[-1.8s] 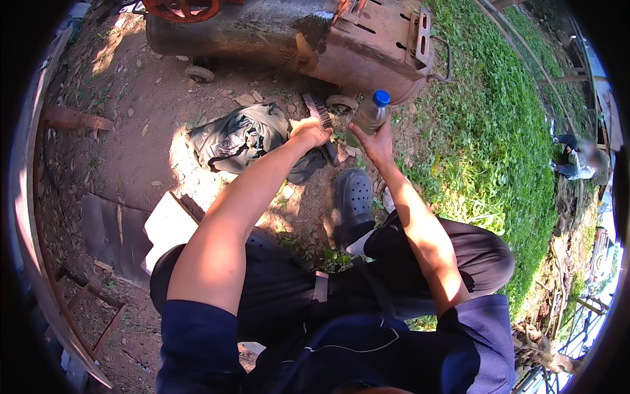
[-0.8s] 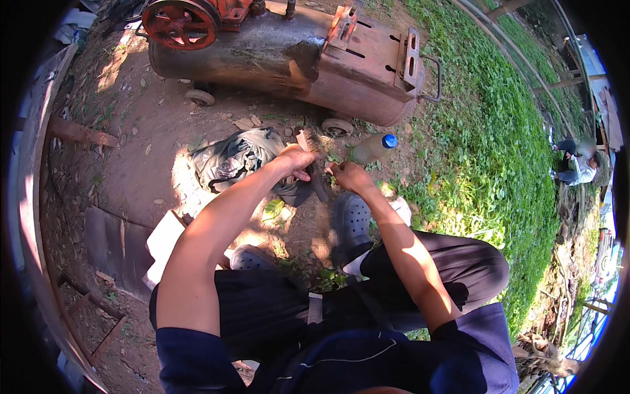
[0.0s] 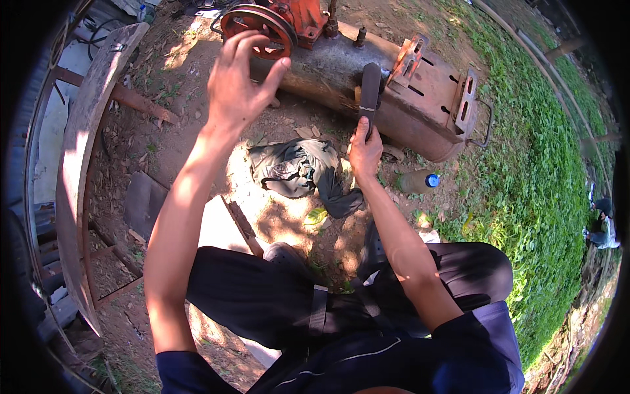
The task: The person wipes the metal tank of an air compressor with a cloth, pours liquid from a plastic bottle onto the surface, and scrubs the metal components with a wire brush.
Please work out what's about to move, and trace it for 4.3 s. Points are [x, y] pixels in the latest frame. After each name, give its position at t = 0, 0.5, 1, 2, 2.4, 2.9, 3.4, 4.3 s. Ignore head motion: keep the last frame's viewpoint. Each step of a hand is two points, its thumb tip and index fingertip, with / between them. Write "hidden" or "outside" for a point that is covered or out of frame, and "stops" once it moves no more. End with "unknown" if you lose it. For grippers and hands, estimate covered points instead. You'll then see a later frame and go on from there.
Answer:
wooden-handled wire brush: [368, 103] [370, 118] [380, 91] [363, 82] [357, 103] [390, 78] [373, 118] [387, 96]
left hand: [290, 62]/[269, 39] [294, 35]/[267, 11] [299, 28]/[270, 11] [281, 22]/[260, 1] [274, 25]/[257, 5] [311, 35]/[306, 30] [323, 44]/[314, 37] [303, 48]/[306, 32]
right hand: [364, 121]/[356, 135] [365, 126]/[352, 144] [372, 106]/[357, 129] [358, 93]/[344, 118] [353, 110]/[340, 135] [383, 90]/[357, 116] [370, 117]/[354, 146] [372, 111]/[355, 137]

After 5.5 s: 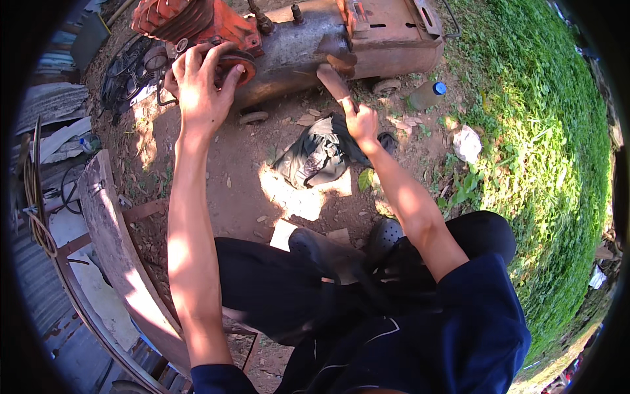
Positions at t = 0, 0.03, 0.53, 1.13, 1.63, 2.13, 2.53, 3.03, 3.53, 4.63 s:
wooden-handled wire brush: [340, 91] [331, 83] [349, 57] [334, 25] [335, 76] [336, 49] [338, 41] [331, 77] [343, 46] [337, 63]
right hand: [341, 100]/[349, 107] [339, 92]/[346, 101] [350, 65]/[349, 99] [341, 35]/[331, 71] [340, 75]/[340, 110] [341, 65]/[348, 90] [346, 55]/[340, 89] [335, 80]/[346, 104] [349, 60]/[349, 90] [345, 70]/[349, 96]

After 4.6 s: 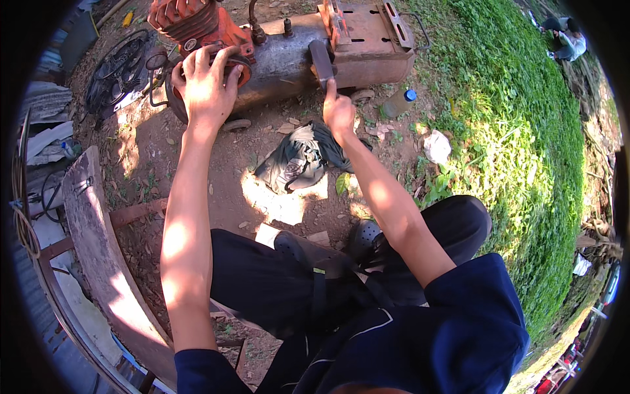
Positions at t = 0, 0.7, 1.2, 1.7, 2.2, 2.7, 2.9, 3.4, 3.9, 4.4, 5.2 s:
wooden-handled wire brush: [324, 72] [327, 78] [332, 91] [297, 100] [337, 84] [326, 89] [285, 103] [324, 74] [324, 61] [314, 73] [322, 56]
left hand: [238, 67]/[235, 48] [241, 67]/[238, 48] [240, 66]/[236, 47] [233, 67]/[230, 48] [234, 65]/[231, 46] [233, 64]/[230, 45] [232, 67]/[228, 47] [234, 64]/[229, 45] [236, 64]/[231, 45] [230, 56]/[229, 47] [211, 74]/[213, 65]
right hand: [331, 78]/[333, 103] [331, 84]/[326, 112] [332, 99]/[338, 105] [312, 102]/[324, 107] [339, 94]/[352, 96] [323, 99]/[338, 100] [301, 110]/[318, 107] [322, 87]/[331, 96] [331, 74]/[325, 97] [320, 79]/[325, 103] [334, 65]/[325, 97]

